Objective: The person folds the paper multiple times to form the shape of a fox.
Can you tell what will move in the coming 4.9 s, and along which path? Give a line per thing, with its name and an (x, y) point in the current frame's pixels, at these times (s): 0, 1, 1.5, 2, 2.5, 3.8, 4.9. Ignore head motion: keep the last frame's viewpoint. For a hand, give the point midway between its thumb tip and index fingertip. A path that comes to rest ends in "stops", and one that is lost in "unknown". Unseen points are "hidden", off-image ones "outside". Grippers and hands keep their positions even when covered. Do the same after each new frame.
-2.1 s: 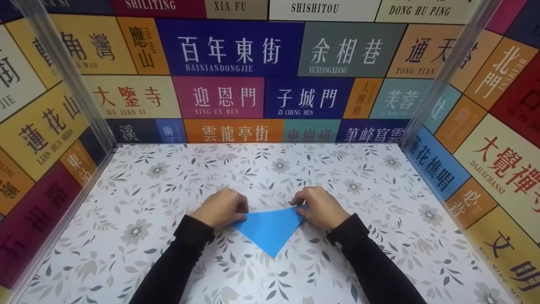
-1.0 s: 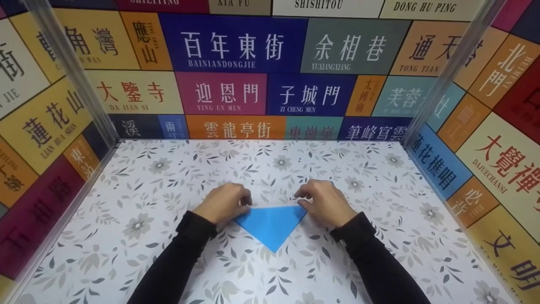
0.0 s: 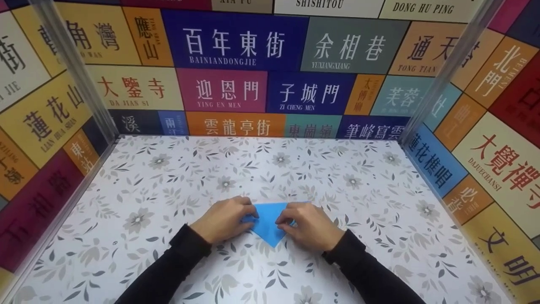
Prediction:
right hand: (283, 222) (279, 235) (280, 239) (279, 237) (279, 237) (279, 228) (275, 210)

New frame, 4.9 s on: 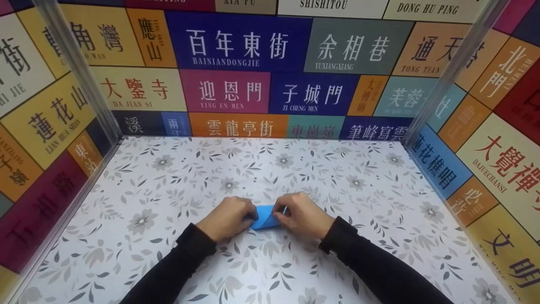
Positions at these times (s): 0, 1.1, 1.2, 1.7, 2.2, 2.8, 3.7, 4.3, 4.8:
right hand: (279, 212) (278, 203) stops

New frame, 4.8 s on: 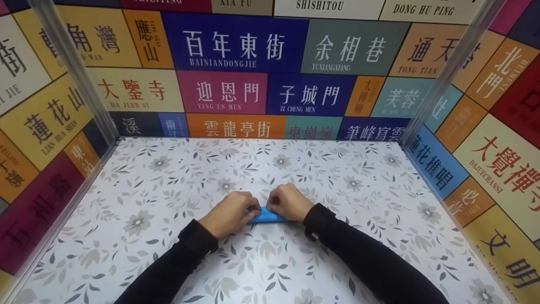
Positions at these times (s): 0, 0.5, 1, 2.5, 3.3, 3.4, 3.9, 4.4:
left hand: (265, 209) (271, 216) (271, 217) (264, 219) (256, 220) (254, 220) (253, 221) (249, 221)

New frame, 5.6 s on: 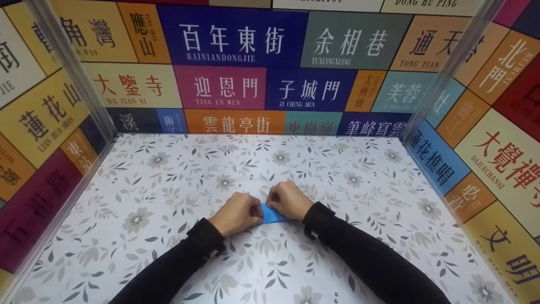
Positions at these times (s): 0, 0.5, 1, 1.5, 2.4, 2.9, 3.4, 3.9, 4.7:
right hand: (274, 200) (274, 200) (274, 198) (276, 206) (274, 215) (274, 216) (280, 214) (284, 214) (291, 214)

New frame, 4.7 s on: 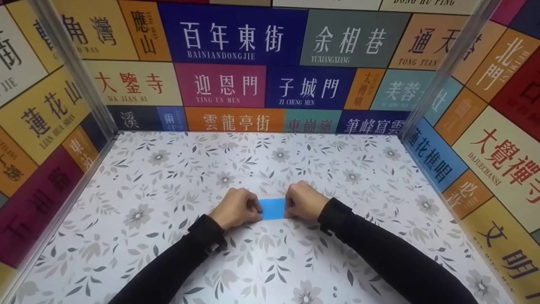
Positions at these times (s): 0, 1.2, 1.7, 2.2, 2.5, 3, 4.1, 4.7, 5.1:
right hand: (291, 210) (301, 209) (304, 204) (303, 195) (302, 193) (304, 193) (306, 193) stops

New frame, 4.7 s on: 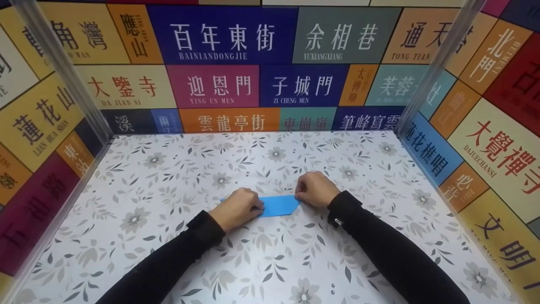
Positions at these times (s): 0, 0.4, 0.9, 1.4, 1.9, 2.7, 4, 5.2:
right hand: (302, 192) (305, 189) (308, 189) (306, 187) (303, 192) (294, 205) (283, 220) (278, 224)

